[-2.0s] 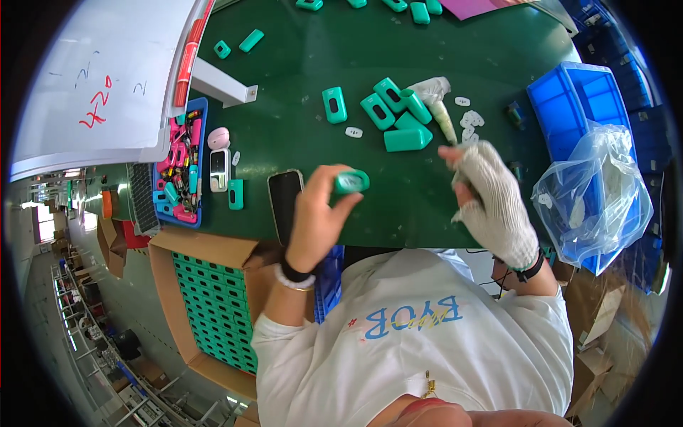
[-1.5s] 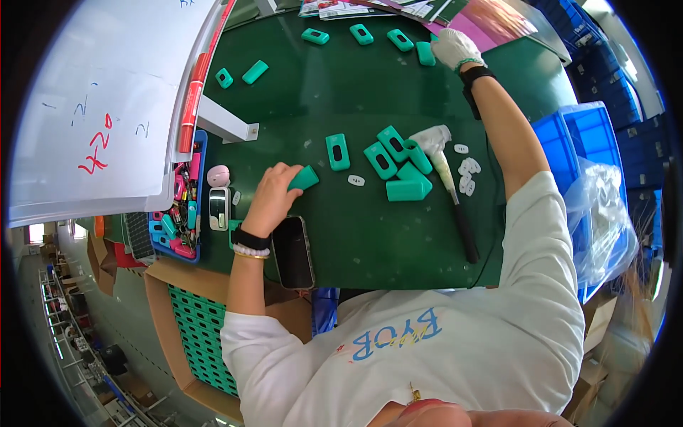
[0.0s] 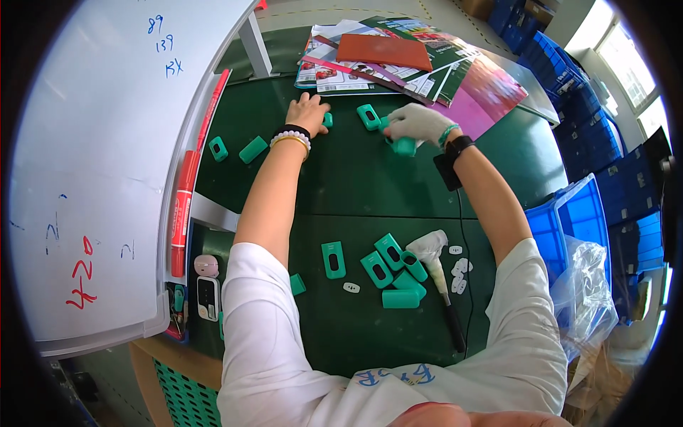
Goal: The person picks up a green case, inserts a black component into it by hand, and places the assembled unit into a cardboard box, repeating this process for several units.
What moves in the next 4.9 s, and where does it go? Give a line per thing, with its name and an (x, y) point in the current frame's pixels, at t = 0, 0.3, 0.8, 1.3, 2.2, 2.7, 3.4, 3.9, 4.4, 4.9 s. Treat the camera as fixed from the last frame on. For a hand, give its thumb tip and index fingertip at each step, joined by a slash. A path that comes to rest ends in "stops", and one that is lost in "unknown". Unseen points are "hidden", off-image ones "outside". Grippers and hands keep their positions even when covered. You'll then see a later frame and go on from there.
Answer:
green plastic case: (333, 259) (333, 259) (333, 259) (333, 259) (326, 279) (434, 360) (357, 352) (334, 396) (362, 399) (367, 395)
green plastic case: (326, 120) hidden hidden hidden (375, 337) stops
green plastic case: (368, 116) (376, 131) (372, 127) (374, 249) (370, 235) stops
green plastic case: (386, 125) (386, 142) (411, 262) (423, 284) (434, 295) stops
green plastic case: (403, 146) (397, 156) (442, 295) (436, 313) (420, 332) stops
green plastic case: hidden hidden (431, 230) (443, 259) (367, 191) (346, 156) (374, 300) (378, 306) (384, 314) (384, 314)
green plastic case: (400, 299) (400, 299) (400, 299) (401, 308) (420, 313) stops
left hand: (325, 131)/(328, 109) (364, 134)/(374, 122) (367, 141)/(375, 122) (375, 252)/(360, 228) (338, 289)/(318, 267) (417, 362)/(436, 350) (370, 359)/(355, 337) (349, 395)/(326, 376) (368, 380)/(357, 383) (379, 384)/(363, 387)
right hand: (390, 134)/(395, 138) (387, 141)/(390, 146) (426, 274)/(421, 256) (425, 303)/(421, 273) (409, 241)/(415, 218) (348, 161)/(348, 146) (354, 283)/(358, 271) (350, 277)/(352, 269) (391, 401)/(384, 404) (400, 401)/(385, 398)

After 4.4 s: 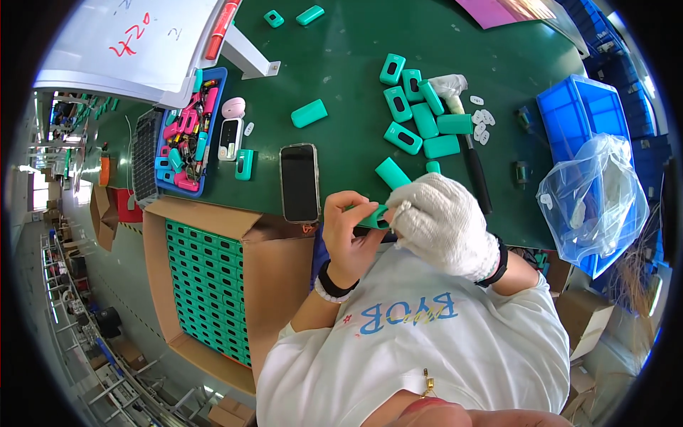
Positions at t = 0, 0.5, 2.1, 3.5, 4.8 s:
green plastic case: (374, 218) (382, 219) (393, 218) (381, 199) (355, 147)
small white oval insert: hidden hidden (385, 223) (373, 203) hidden
left hand: (383, 217)/(370, 202) (395, 223)/(376, 210) (401, 229)/(384, 208) (389, 222)/(378, 189) (345, 154)/(346, 132)
right hand: (407, 228)/(398, 218) (417, 245)/(400, 227) (424, 255)/(403, 231) (431, 256)/(415, 222) (423, 239)/(422, 228)

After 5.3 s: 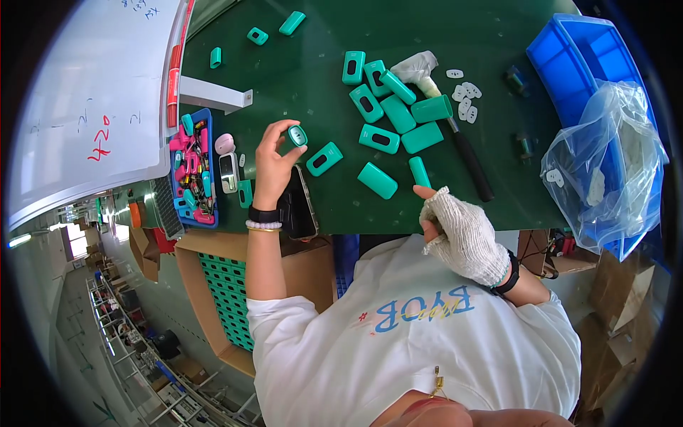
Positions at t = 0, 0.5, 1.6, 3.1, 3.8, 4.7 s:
green plastic case: (296, 136) (309, 132) (309, 132) (309, 132) (309, 132) (313, 125)
green plastic case: (377, 180) (383, 185) (387, 226) (377, 227) (324, 157) (311, 148)
small white oval insert: (297, 135) (330, 121) (330, 121) (330, 121) (330, 121) (331, 106)
small white oval insert: hidden (471, 114) (416, 210) hidden hidden hidden
left hand: (303, 147)/(294, 120) (373, 191)/(385, 168) (394, 250)/(388, 204) (393, 241)/(371, 215) (331, 171)/(319, 146) (315, 137)/(309, 115)
right hand: (434, 230)/(435, 224) (498, 127)/(499, 118) (443, 204)/(442, 195) (415, 274)/(393, 233) (452, 208)/(441, 187) (345, 137)/(343, 122)

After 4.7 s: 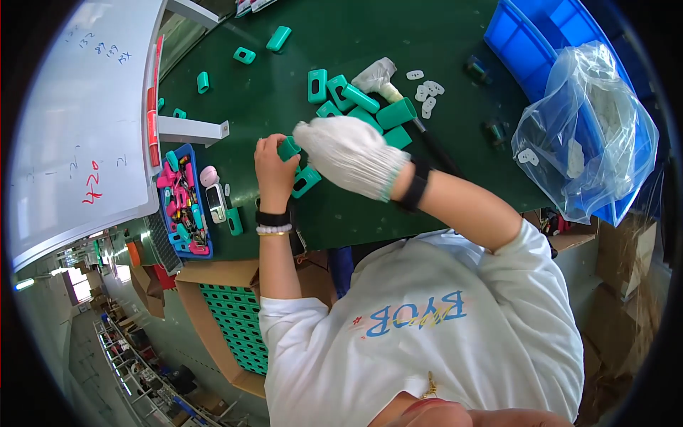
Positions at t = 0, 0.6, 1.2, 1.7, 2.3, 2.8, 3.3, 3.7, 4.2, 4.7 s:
green plastic case: (288, 147) (269, 196) (331, 220) (331, 225) (342, 224) (346, 218) (280, 166) (275, 149) (277, 149) hidden
small white oval insert: (300, 127) hidden hidden (337, 221) (343, 224) hidden hidden hidden hidden hidden
left hand: (293, 159)/(284, 139) (288, 194)/(263, 185) (355, 217)/(332, 202) (360, 227)/(325, 212) (360, 221)/(328, 215) (365, 221)/(336, 209) (285, 178)/(272, 158) (279, 151)/(267, 138) (297, 54)/(279, 47) (311, 33)/(297, 29)
right hand: (317, 155)/(312, 141) (302, 133)/(302, 129) (353, 212)/(348, 206) (372, 244)/(345, 227) (386, 254)/(352, 228) (383, 256)/(356, 226) (416, 195)/(408, 184) (453, 92)/(451, 82) (445, 88)/(448, 83) (444, 122)/(447, 105)

